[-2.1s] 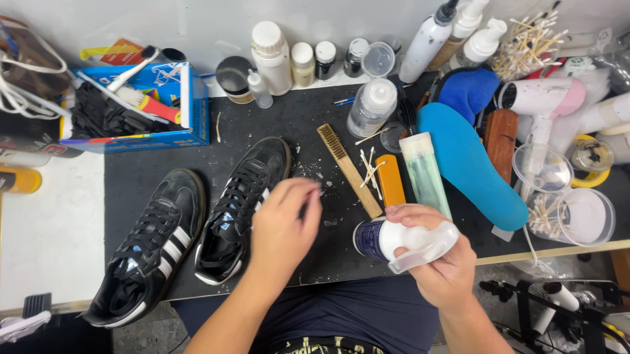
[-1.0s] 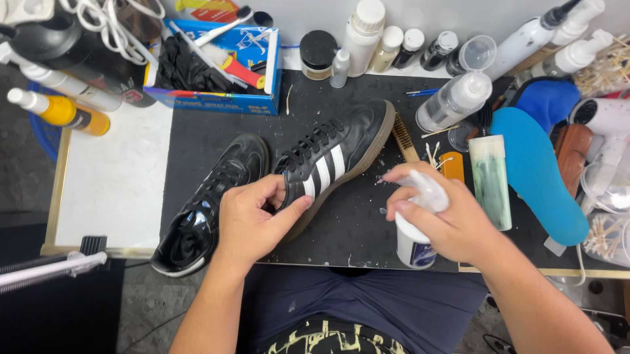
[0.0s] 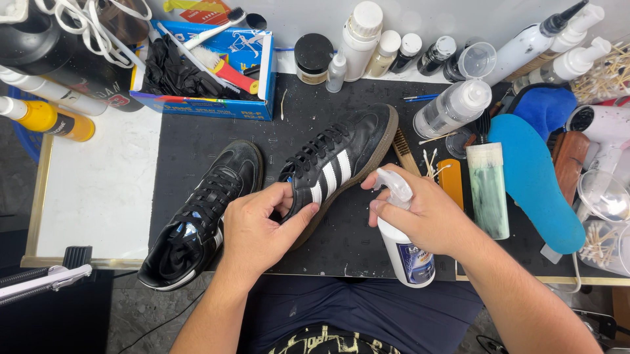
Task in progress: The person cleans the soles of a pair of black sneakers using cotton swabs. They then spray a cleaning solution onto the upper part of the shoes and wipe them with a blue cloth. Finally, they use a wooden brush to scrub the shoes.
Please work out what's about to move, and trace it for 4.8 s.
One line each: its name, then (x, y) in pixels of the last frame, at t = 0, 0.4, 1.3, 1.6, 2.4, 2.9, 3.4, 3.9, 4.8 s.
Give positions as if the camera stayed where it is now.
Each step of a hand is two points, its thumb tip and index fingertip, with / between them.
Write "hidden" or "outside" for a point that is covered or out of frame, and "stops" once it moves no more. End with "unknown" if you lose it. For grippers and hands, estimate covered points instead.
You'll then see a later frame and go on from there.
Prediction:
black sneaker with white stripes: (330, 172) (330, 171) (325, 180) (325, 181) (325, 180) (327, 178) (322, 182) stops
white spray bottle with blue label: (405, 238) (409, 239) (414, 238) (414, 241) (410, 247) (410, 249) (417, 242) (425, 240) (435, 243)
left hand: (314, 206)/(298, 200) (313, 208)/(299, 200) (307, 214)/(297, 199) (305, 216)/(296, 200) (306, 217)/(295, 203) (307, 214)/(295, 200) (305, 219)/(294, 202) (301, 222)/(290, 211) (322, 220)/(319, 210)
right hand: (377, 208)/(369, 193) (382, 208)/(374, 193) (391, 203)/(382, 189) (384, 211)/(377, 196) (377, 219)/(370, 205) (374, 223)/(368, 213) (390, 210)/(381, 197) (401, 206)/(390, 190) (406, 202)/(396, 192)

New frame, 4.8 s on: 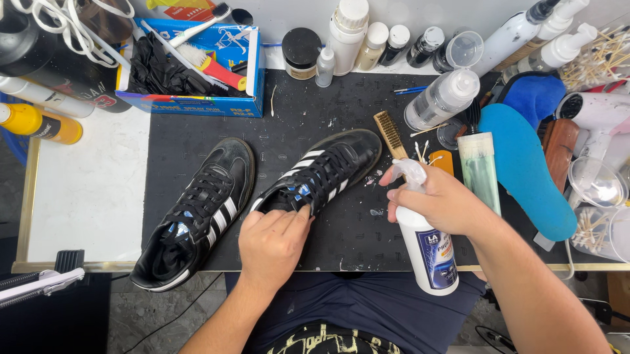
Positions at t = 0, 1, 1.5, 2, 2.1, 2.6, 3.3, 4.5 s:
black sneaker with white stripes: (311, 183) (317, 185) (318, 184) (316, 181) (316, 181) (316, 181) (317, 181) (334, 190)
white spray bottle with blue label: (425, 238) (425, 227) (427, 228) (424, 224) (424, 223) (427, 227) (432, 225) (408, 250)
left hand: (310, 219)/(307, 208) (314, 226)/(315, 212) (323, 223)/(316, 213) (320, 219)/(311, 209) (320, 219)/(311, 210) (320, 220)/(308, 209) (274, 185)/(293, 159) (309, 226)/(312, 207)
right hand: (394, 197)/(385, 187) (389, 186)/(383, 180) (392, 183)/(385, 179) (389, 181)/(383, 178) (388, 180)/(382, 177) (391, 182)/(385, 179) (407, 180)/(397, 169) (367, 210)/(361, 203)

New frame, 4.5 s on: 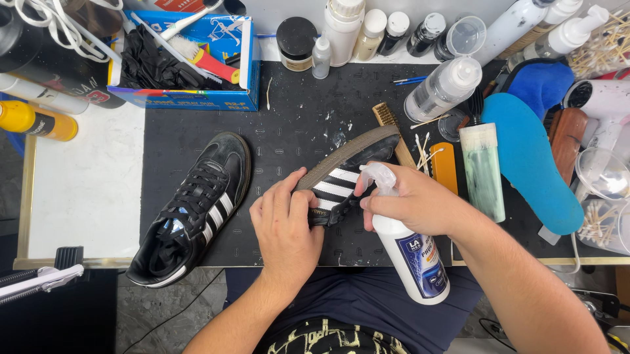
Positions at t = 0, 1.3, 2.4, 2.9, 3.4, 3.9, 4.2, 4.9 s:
black sneaker with white stripes: (333, 185) (331, 187) (327, 187) (321, 183) (322, 187) (316, 183) (312, 186) (304, 184)
white spray bottle with blue label: (408, 246) (428, 232) (433, 228) (438, 231) (446, 228) (438, 227) (430, 230) (447, 198)
left hand: (307, 221)/(310, 202) (302, 225)/(305, 211) (297, 222)/(289, 206) (290, 218)/(274, 194) (291, 218)/(269, 198) (285, 205)/(269, 187) (282, 206)/(268, 187) (281, 202)/(270, 186)
right hand: (366, 205)/(360, 198) (393, 186)/(386, 179) (400, 182)/(392, 175) (405, 185)/(394, 178) (406, 181)/(396, 175) (403, 184)/(391, 174) (395, 189)/(383, 178) (437, 176)/(441, 138)

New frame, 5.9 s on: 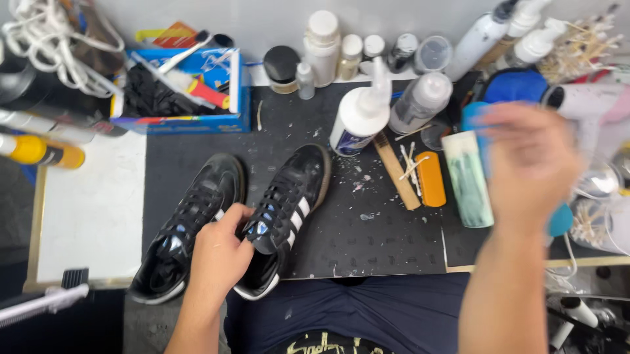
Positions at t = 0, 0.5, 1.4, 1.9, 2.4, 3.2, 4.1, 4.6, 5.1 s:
black sneaker with white stripes: (283, 211) (298, 214) (298, 225) (299, 224) (297, 230) (309, 225) (310, 211) (316, 213) (305, 206)
blue and grey cloth: (514, 87) (524, 80) (550, 148) (344, 225) (346, 220) (380, 214) (338, 205) (340, 206) (394, 210)
left hand: (256, 225)/(254, 209) (265, 230)/(270, 216) (268, 230)/(268, 221) (273, 230)/(276, 214) (267, 228)/(279, 214) (284, 229)/(282, 210) (298, 247)/(283, 220) (302, 247)/(289, 224) (292, 240)/(264, 211)
right hand: (482, 127)/(499, 100) (520, 90)/(544, 84) (517, 158)/(531, 139) (333, 224)/(335, 213) (335, 222)/(339, 210) (375, 194)/(379, 186) (329, 199)/(331, 189) (329, 199)/(329, 190) (385, 184)/(395, 180)

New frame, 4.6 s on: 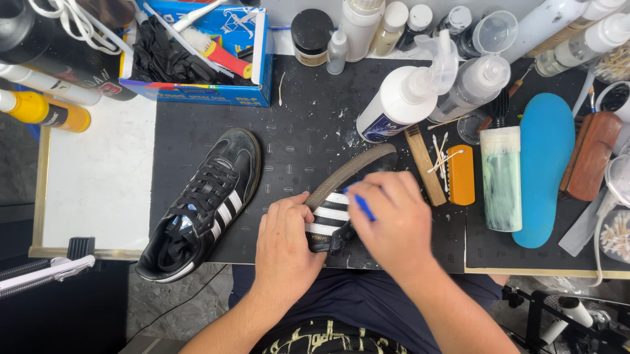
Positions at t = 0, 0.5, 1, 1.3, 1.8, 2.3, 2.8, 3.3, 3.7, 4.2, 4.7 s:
black sneaker with white stripes: (335, 208) (324, 200) (316, 208) (317, 207) (318, 205) (321, 203) (312, 200) (324, 203) (325, 196) (324, 199) (315, 198)
blue and grey cloth: (362, 205) (419, 212) (342, 213) (374, 200) (354, 203) (363, 196) (442, 238) (455, 244) stops
left hand: (317, 241)/(307, 219) (307, 234)/(280, 203) (307, 233)/(293, 210) (301, 232)/(285, 206) (301, 232)/(286, 203) (303, 232)/(285, 202) (291, 237)/(284, 185) (316, 257)/(306, 162) (342, 223)/(318, 157) (344, 224)/(320, 156) (338, 216)/(306, 158)
right hand: (351, 197)/(352, 187) (414, 185)/(425, 181) (321, 211)/(327, 203) (366, 176)/(372, 169) (335, 206)/(334, 197) (348, 197)/(345, 190) (429, 240)/(438, 215) (527, 157)/(530, 155) (502, 166)/(521, 154) (479, 167)/(531, 129) (379, 112)/(408, 61)

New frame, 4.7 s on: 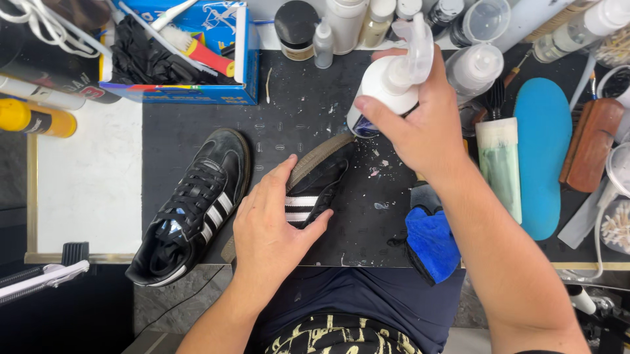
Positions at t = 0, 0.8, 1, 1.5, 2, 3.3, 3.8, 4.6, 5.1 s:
black sneaker with white stripes: (302, 197) (295, 173) (296, 172) (295, 171) (298, 182) (305, 191) (307, 190) (295, 189) (291, 205)
white spray bottle with blue label: (387, 90) (395, 195) (394, 195) (393, 193) (422, 99) (394, 72) stops
blue and grey cloth: (430, 239) (430, 239) (430, 239) (430, 239) (430, 239) (351, 187) (351, 178) (386, 196) (518, 141)
left hand: (327, 214)/(290, 157) (326, 192)/(278, 137) (325, 190)/(277, 136) (325, 189)/(276, 136) (326, 200)/(283, 144) (328, 212)/(300, 149) (328, 221)/(302, 148) (313, 207)/(283, 141) (314, 227)/(277, 158)
right hand: (364, 104)/(392, 49) (365, 187)/(345, 157) (360, 186)/(341, 157) (356, 184)/(338, 156) (410, 93)/(428, 49) (339, 193)/(333, 175) (333, 185)/(329, 171) (391, 239)/(408, 188) (483, 175)/(509, 147)

